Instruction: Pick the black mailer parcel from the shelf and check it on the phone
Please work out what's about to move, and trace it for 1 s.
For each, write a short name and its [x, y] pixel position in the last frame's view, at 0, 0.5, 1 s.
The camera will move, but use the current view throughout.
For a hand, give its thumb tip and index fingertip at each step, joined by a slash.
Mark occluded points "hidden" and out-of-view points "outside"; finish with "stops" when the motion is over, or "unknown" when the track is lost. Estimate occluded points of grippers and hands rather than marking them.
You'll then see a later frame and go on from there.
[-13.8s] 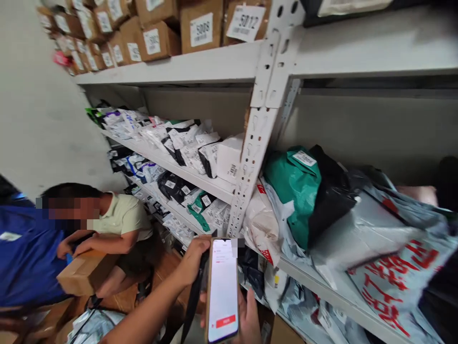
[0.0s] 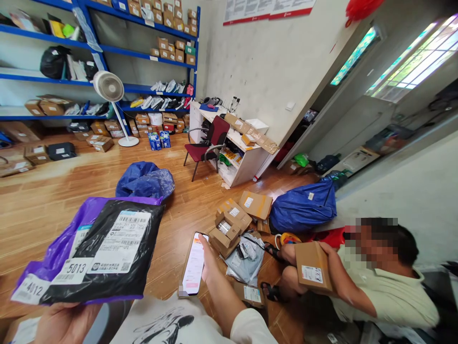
smartphone: [195, 264] [193, 258] [180, 235]
purple mailer parcel labeled 4012: [68, 245] [71, 245] [50, 246]
left hand: [79, 294]/[78, 262] [79, 297]/[81, 263] [76, 294]/[65, 263]
right hand: [198, 234]/[196, 246] [205, 234]/[191, 239] [185, 221]/[174, 225]

